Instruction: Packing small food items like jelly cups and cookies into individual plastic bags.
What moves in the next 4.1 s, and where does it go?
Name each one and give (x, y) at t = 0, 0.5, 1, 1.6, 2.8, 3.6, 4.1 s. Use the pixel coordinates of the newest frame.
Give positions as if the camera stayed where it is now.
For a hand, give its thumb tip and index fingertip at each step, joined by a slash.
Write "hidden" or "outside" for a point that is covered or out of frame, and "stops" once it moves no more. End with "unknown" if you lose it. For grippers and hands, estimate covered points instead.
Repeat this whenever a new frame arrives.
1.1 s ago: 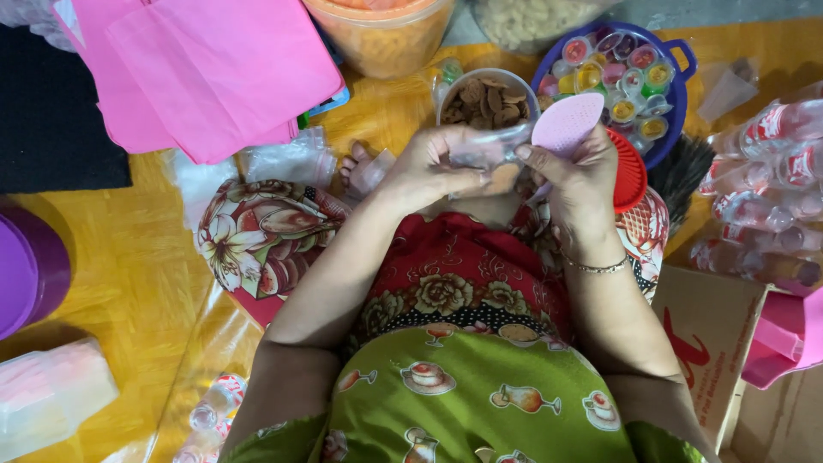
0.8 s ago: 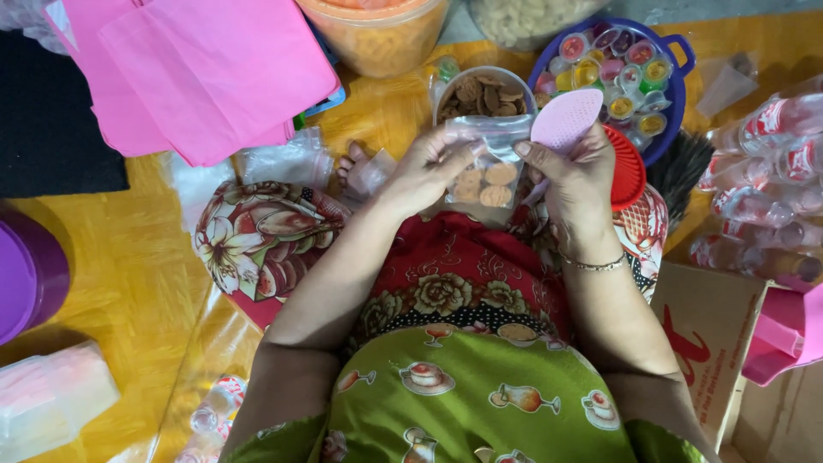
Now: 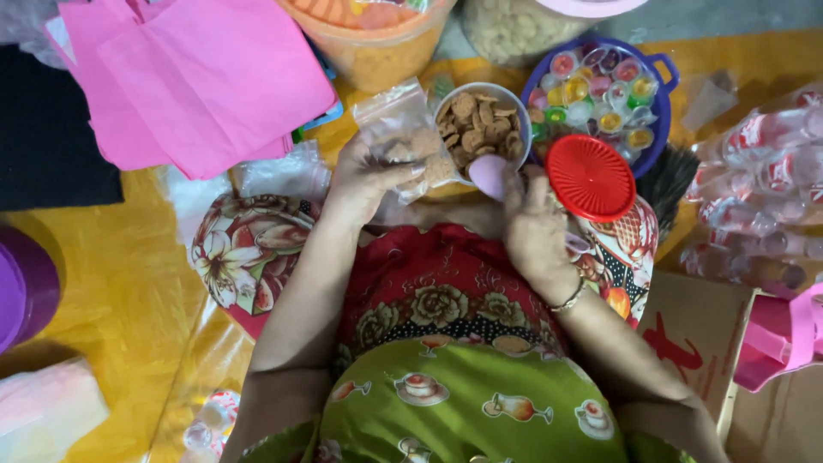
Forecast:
clear zip bag with cookies: (404, 141) (408, 145) (391, 146) (352, 153) (447, 212) (450, 225) (446, 210)
light pink plastic rice spoon: (502, 186) (547, 180) (587, 183) (460, 198) (422, 137) stops
red ribbed round lid: (590, 177) (594, 171) (594, 129) (475, 132) (443, 145) stops
left hand: (429, 171)/(404, 137) (421, 171)/(405, 128) (390, 150)/(379, 138) (351, 152)/(341, 146) (448, 239)/(454, 196) (425, 230)/(444, 229) (427, 217)/(432, 225)
right hand: (525, 207)/(511, 171) (544, 199)/(565, 159) (588, 181)/(598, 162) (443, 205)/(460, 165) (494, 195)/(482, 161) (470, 218)/(472, 207) (448, 220)/(454, 215)

